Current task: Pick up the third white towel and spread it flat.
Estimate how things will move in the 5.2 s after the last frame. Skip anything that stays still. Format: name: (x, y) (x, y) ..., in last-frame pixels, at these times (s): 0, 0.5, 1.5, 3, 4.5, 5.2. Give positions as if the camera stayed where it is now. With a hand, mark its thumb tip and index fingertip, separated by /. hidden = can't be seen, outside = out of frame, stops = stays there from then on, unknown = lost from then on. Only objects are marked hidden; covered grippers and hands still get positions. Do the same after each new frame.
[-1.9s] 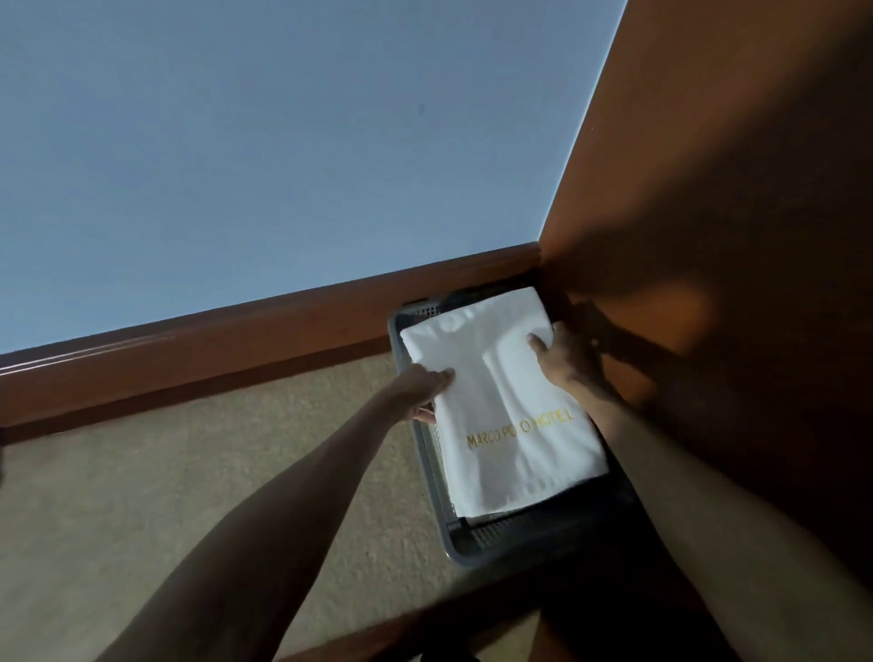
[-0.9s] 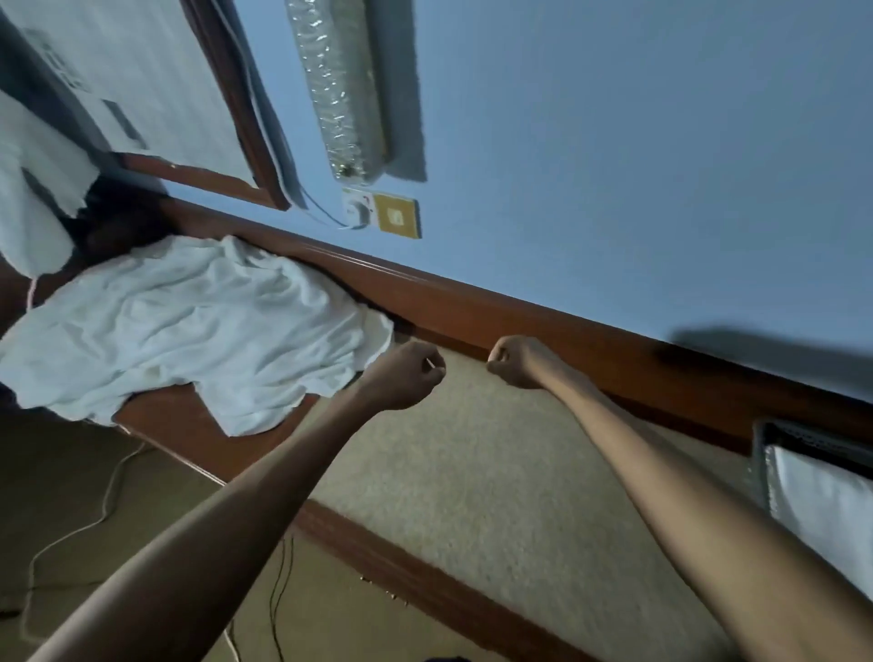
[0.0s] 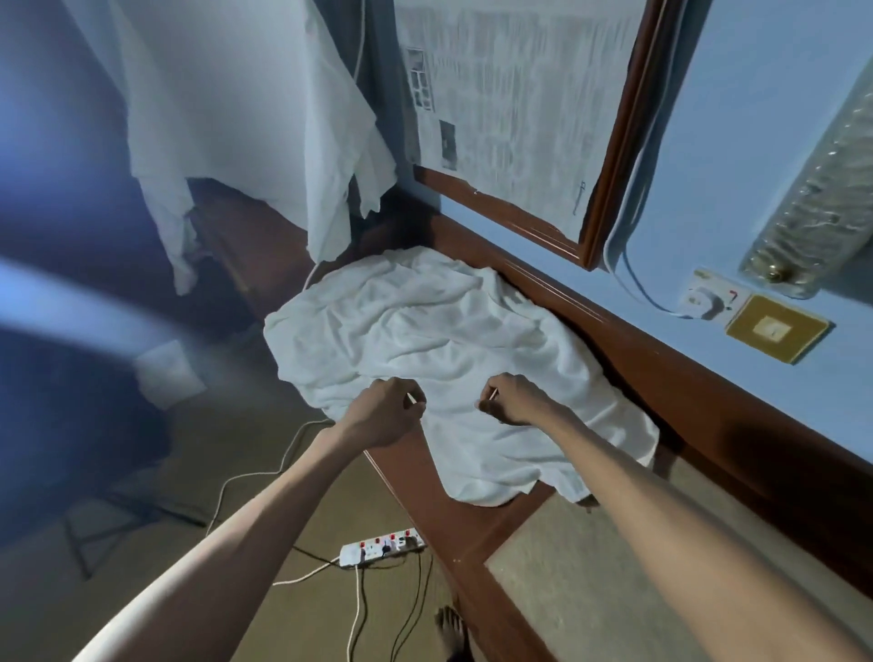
large white hotel towel: (443, 348) (443, 348) (455, 337) (775, 510) outside outside
left hand: (418, 404)/(422, 406) (396, 331)/(396, 338) (431, 273)/(418, 281) outside outside outside
right hand: (479, 405)/(491, 410) (460, 329)/(471, 336) (500, 329)/(506, 334) outside outside outside

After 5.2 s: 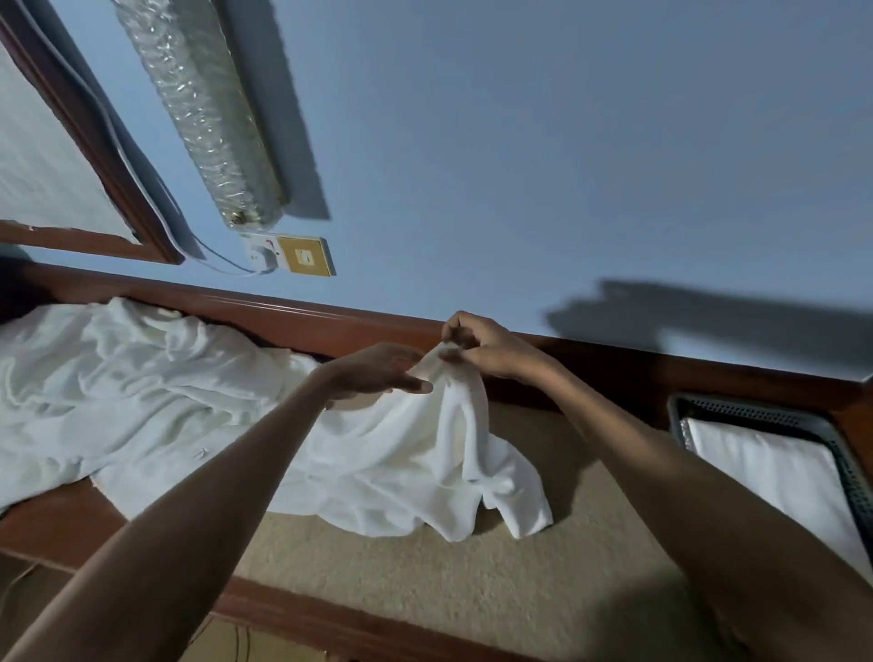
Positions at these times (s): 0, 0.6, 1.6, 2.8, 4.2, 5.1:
large white hotel towel: (416, 461) (445, 442) (453, 434) (454, 454) (443, 440) (447, 417)
left hand: (433, 387)/(435, 376) (467, 314)/(463, 311) (434, 267)/(435, 281) (467, 270)/(467, 274) (469, 287)/(469, 296) (439, 276)/(415, 286)
right hand: (440, 354)/(447, 345) (490, 305)/(502, 292) (505, 258)/(510, 275) (487, 298)/(486, 303) (495, 312)/(489, 309) (523, 248)/(525, 241)

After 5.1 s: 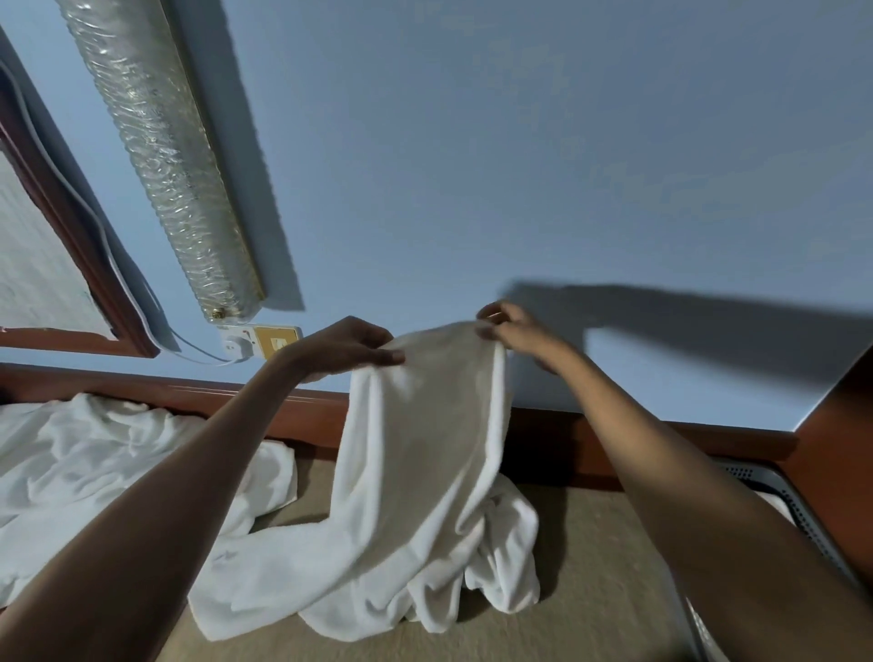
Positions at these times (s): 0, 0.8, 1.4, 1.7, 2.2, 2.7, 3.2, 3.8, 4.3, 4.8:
large white hotel towel: (416, 491) (426, 484) (442, 481) (431, 465) (426, 452) (427, 437) (445, 467) (432, 479) (428, 500) (406, 503)
left hand: (402, 358)/(381, 368) (412, 312)/(414, 326) (407, 312)/(395, 337) (408, 299)/(395, 322) (321, 256)/(326, 271) (322, 221)/(315, 236) (451, 279)/(446, 288) (360, 331)/(353, 342) (405, 377)/(401, 390) (374, 429)/(368, 402)
right hand: (476, 330)/(477, 324) (443, 338)/(433, 317) (476, 274)/(477, 293) (525, 256)/(526, 278) (524, 249)/(549, 276) (529, 243)/(545, 270) (459, 250)/(467, 273) (460, 342)/(468, 356) (441, 409)/(463, 415) (436, 400)/(447, 419)

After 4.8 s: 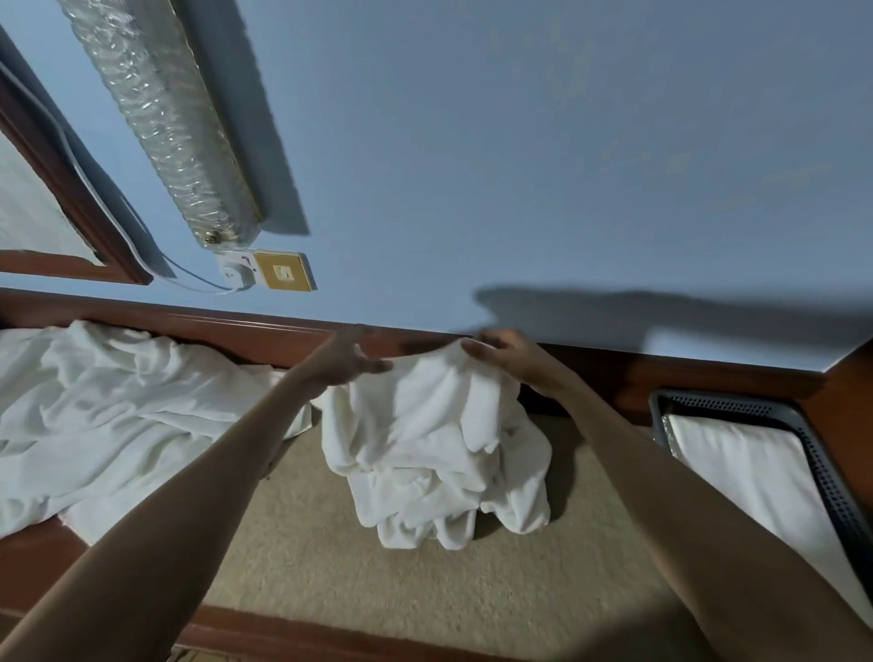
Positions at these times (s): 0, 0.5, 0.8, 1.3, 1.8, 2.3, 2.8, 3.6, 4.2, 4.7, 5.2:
large white hotel towel: (430, 444) (417, 425) (407, 430) (399, 418) (412, 437) (405, 417) (410, 431) (412, 436) (420, 471) (414, 466) (350, 374)
left hand: (394, 368)/(385, 339) (380, 295)/(387, 312) (392, 334)/(395, 312) (360, 280)/(356, 302) (430, 345)/(425, 351) (391, 277)/(393, 294) (419, 308)/(412, 322) (367, 303)/(380, 300) (438, 385)/(432, 361) (391, 344)/(401, 344) (257, 124)/(285, 113)
right hand: (463, 340)/(474, 361) (460, 344)/(471, 360) (449, 314)/(457, 338) (433, 314)/(453, 345) (428, 300)/(457, 329) (468, 334)/(475, 344) (437, 299)/(474, 329) (479, 341)/(485, 343) (454, 350)/(439, 357) (418, 365)/(438, 379) (357, 186)/(422, 206)

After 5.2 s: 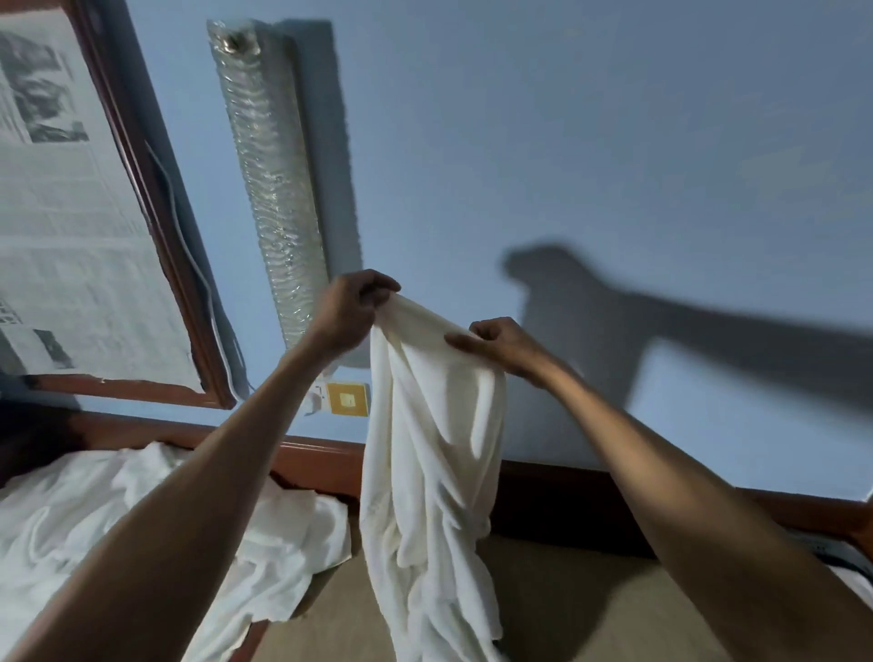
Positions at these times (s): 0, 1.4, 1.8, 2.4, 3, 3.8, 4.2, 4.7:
large white hotel towel: (430, 478) (373, 477) (369, 483) (354, 487) (330, 478) outside outside outside
left hand: (377, 297)/(395, 290) (179, 290)/(198, 268) (166, 309)/(183, 289) (118, 315)/(133, 291) (86, 299)/(110, 276) outside/(36, 402) outside outside/(110, 626)
right hand: (445, 335)/(487, 348) (483, 283)/(512, 305) (509, 308)/(537, 331) (513, 350)/(569, 352) (603, 306)/(613, 262) (838, 446)/(851, 437) outside outside

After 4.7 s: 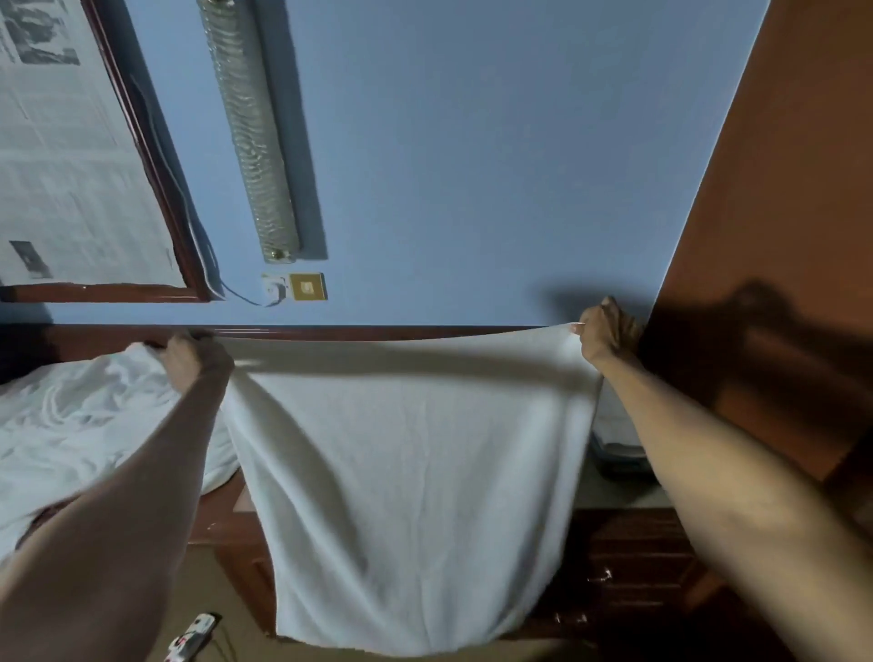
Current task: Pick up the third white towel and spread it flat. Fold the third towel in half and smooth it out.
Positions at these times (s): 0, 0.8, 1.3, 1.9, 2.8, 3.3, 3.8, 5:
large white hotel towel: (416, 485) (420, 446) (423, 440) (427, 464) stops
left hand: (204, 348)/(208, 340) (302, 359)/(301, 356) (325, 350)/(330, 340) (387, 376)/(384, 371) (438, 393)/(434, 376) (427, 397)/(426, 380) (359, 390)/(346, 378) (382, 449)/(375, 430)
right hand: (578, 327)/(591, 328) (532, 353)/(534, 356) (518, 343)/(517, 346) (476, 375)/(480, 371) (500, 383)/(514, 377) (439, 389)/(442, 382) (437, 389)/(442, 379) (419, 438)/(424, 425)

